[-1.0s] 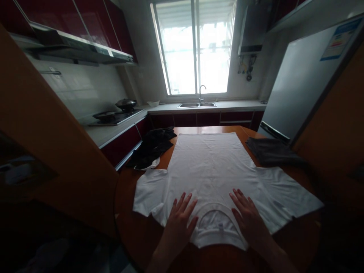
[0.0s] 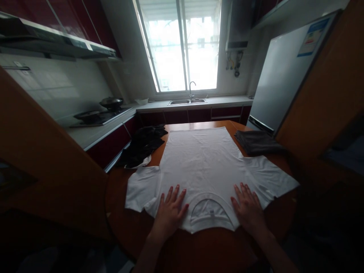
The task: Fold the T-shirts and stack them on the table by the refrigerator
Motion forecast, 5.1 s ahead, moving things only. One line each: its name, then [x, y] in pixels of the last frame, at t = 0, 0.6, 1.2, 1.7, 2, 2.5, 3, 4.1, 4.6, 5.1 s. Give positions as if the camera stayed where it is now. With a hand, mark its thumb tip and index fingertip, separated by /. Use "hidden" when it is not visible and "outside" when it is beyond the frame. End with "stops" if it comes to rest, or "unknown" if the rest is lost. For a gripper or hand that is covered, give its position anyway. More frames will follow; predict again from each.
left hand: [186, 204]/[185, 190] [180, 200]/[179, 188] [164, 200]/[170, 192] [135, 204]/[130, 195] [136, 206]/[131, 197] [136, 206]/[131, 197] [130, 202]/[123, 197] [129, 179]/[127, 168] [168, 185]/[172, 175] [177, 197]/[178, 190]
right hand: [234, 199]/[235, 187] [239, 197]/[239, 187] [240, 196]/[240, 186] [171, 209]/[167, 197] [159, 230]/[155, 214] [158, 236]/[155, 218] [164, 218]/[158, 214] [169, 210]/[163, 211] [181, 184]/[178, 180] [186, 180]/[182, 182]

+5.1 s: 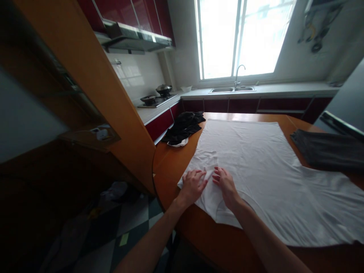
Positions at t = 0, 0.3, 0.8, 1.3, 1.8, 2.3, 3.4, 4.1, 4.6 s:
left hand: [206, 180]/[208, 174] [214, 196]/[224, 195] [188, 183]/[187, 171] [193, 154]/[198, 149] [195, 150]/[198, 145] [205, 159]/[204, 150] [210, 160]/[203, 152] [185, 178]/[187, 166] [188, 186]/[192, 173]
right hand: [218, 168]/[213, 168] [219, 166]/[214, 169] [218, 166]/[213, 167] [216, 171]/[212, 175] [215, 173]/[212, 170] [219, 178]/[214, 170] [216, 178]/[212, 171] [211, 182]/[210, 171] [212, 181]/[211, 172]

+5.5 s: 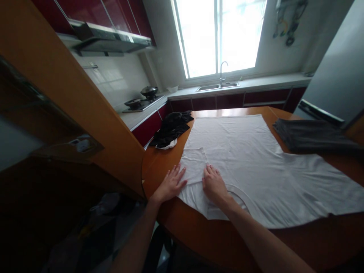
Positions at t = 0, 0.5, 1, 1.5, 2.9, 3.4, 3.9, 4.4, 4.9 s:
white T-shirt: [230, 156] [230, 156] [230, 155] [229, 154] [226, 155] [224, 153] stops
left hand: [187, 179]/[186, 168] [191, 160]/[189, 152] [200, 151]/[200, 143] [208, 153]/[206, 146] [213, 155]/[216, 149] [214, 156]/[216, 149] [216, 157]/[218, 151] [228, 169]/[234, 165] [246, 175]/[246, 180]
right hand: [205, 177]/[204, 168] [207, 178]/[204, 168] [210, 172]/[207, 162] [210, 163]/[209, 155] outside/[356, 192] [306, 163]/[306, 151] [287, 166]/[277, 157] [289, 155]/[287, 146] [282, 160]/[280, 147]

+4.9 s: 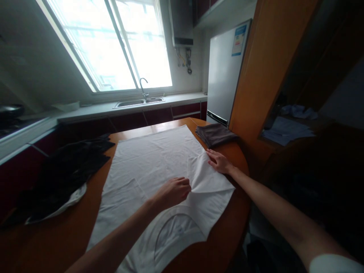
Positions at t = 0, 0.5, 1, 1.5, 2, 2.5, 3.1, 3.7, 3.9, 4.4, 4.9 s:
left hand: [187, 192]/[188, 196] [189, 159]/[189, 159] [187, 164]/[189, 160] [187, 192]/[191, 197] [194, 170]/[197, 161] [190, 170]/[194, 160] [149, 172]/[150, 163] [146, 220]/[149, 203] [145, 218]/[149, 205] stops
right hand: [208, 161]/[205, 152] [208, 162]/[206, 150] [206, 162]/[204, 152] [206, 161]/[203, 155] [208, 160]/[204, 153] [199, 164]/[197, 155] [190, 177]/[191, 165] [189, 182]/[185, 172] [190, 164]/[187, 160] [188, 160]/[189, 160] [198, 159]/[197, 152]

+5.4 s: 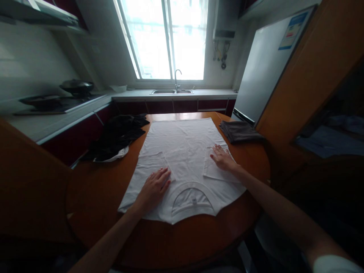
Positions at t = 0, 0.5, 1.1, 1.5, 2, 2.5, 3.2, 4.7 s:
left hand: [170, 181]/[172, 173] [169, 181]/[171, 172] [170, 181]/[171, 172] [169, 181]/[171, 172] [162, 177]/[168, 169] [163, 181]/[164, 171] [173, 190]/[176, 177] [176, 230]/[179, 205]
right hand: [212, 154]/[213, 147] [202, 153]/[207, 146] [224, 149]/[223, 144] [227, 147]/[225, 146] [230, 145]/[227, 146] [230, 147]/[228, 147] [242, 143]/[239, 141] [213, 212]/[208, 192]

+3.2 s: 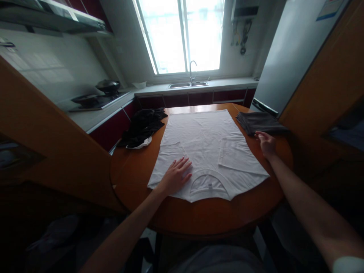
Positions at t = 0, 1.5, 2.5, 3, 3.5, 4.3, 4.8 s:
left hand: [190, 174]/[192, 163] [193, 206]/[195, 186] [190, 200]/[193, 198] [184, 199]/[193, 193] [185, 193]/[189, 187] [171, 193]/[180, 180] [159, 187]/[165, 185]
right hand: [260, 134]/[256, 132] [227, 196]/[222, 178] [227, 202]/[223, 183] [229, 201]/[224, 186] [232, 196]/[226, 189] [241, 190]/[231, 181] [253, 184]/[246, 178]

